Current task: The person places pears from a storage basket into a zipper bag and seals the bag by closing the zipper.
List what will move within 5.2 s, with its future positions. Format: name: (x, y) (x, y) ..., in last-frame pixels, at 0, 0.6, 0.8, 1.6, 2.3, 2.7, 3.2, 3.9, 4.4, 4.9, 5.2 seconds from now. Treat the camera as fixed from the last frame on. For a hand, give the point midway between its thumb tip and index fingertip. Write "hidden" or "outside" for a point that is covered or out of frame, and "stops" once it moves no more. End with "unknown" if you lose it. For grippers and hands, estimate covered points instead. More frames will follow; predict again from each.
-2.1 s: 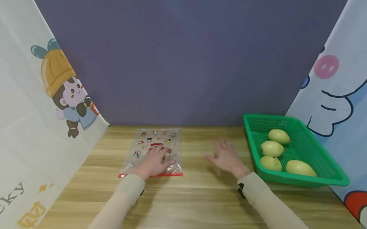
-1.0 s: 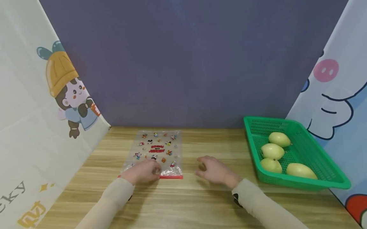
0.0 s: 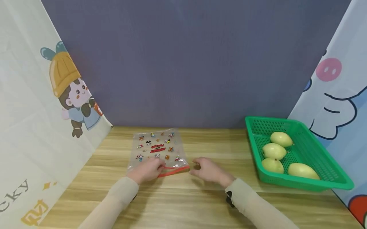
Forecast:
clear zipper bag with red seal: (158, 151) (160, 151) (162, 151) (166, 154) (170, 154) (175, 153) (182, 150) (186, 144) stops
left hand: (165, 172) (169, 164) (172, 163) (180, 159) (189, 153) (194, 148) (193, 138) (179, 132) (173, 131) (179, 133) (174, 133)
right hand: (192, 167) (187, 166) (185, 164) (188, 152) (194, 151) (198, 147) (205, 143) (214, 139) (219, 136) (217, 133) (219, 132)

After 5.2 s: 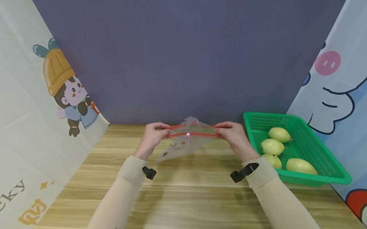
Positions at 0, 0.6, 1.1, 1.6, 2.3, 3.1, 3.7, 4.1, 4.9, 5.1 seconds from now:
yellow pear: (272, 162) (272, 162) (272, 162) (272, 162) (272, 162) (270, 159) (270, 159) (270, 155) (270, 149) (268, 147)
left hand: (172, 130) (178, 127) (181, 126) stops
right hand: (217, 128) (214, 130) (221, 133) (240, 138) (264, 148) (266, 160) (266, 159) (265, 155) (266, 144) (265, 141)

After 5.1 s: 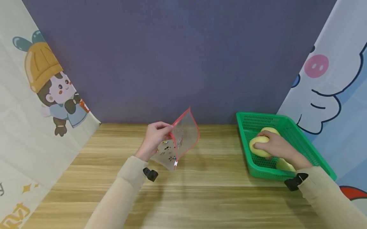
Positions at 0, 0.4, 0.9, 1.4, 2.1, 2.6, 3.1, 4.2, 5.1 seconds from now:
clear zipper bag with red seal: (177, 141) (176, 141) (177, 140) (179, 141) (180, 141) (180, 141) (180, 143) (181, 148) (180, 146)
yellow pear: (260, 147) (256, 140) (246, 136) (232, 130) (213, 128) (201, 127) (194, 133) (172, 155) (163, 157)
right hand: (257, 141) (252, 134) (243, 130) (229, 125) (209, 124) (197, 126) (190, 132) (196, 131) (205, 128)

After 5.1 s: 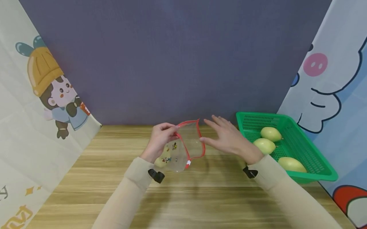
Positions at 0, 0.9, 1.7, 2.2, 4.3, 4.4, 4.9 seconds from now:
yellow pear: (292, 165) (292, 165) (292, 165) (292, 165) (287, 162) (287, 161) (283, 154)
right hand: (204, 129) (222, 131) (239, 133) (256, 137) (280, 161) (280, 159) (279, 149)

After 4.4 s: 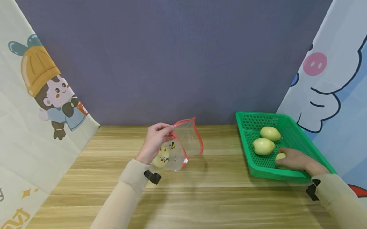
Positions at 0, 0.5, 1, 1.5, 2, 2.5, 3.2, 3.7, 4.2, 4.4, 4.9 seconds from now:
yellow pear: (287, 161) (283, 155) (280, 148) (273, 144) (263, 140) (255, 138) (241, 138) (231, 136) (222, 135) (220, 135) (213, 135)
right hand: (280, 159) (278, 149) (274, 141) (267, 135) (259, 132) (251, 130) (235, 130) (225, 128) (216, 129) (213, 129) (203, 130)

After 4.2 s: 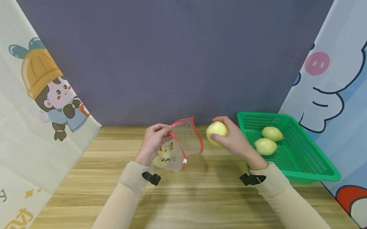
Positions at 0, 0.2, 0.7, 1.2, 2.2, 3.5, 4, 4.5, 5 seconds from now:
yellow pear: (217, 134) (215, 134) (205, 134) (197, 138) (178, 153) stops
right hand: (214, 128) (210, 129) (200, 130) (192, 135) (186, 140) (202, 131) (207, 133) (218, 127) (229, 120)

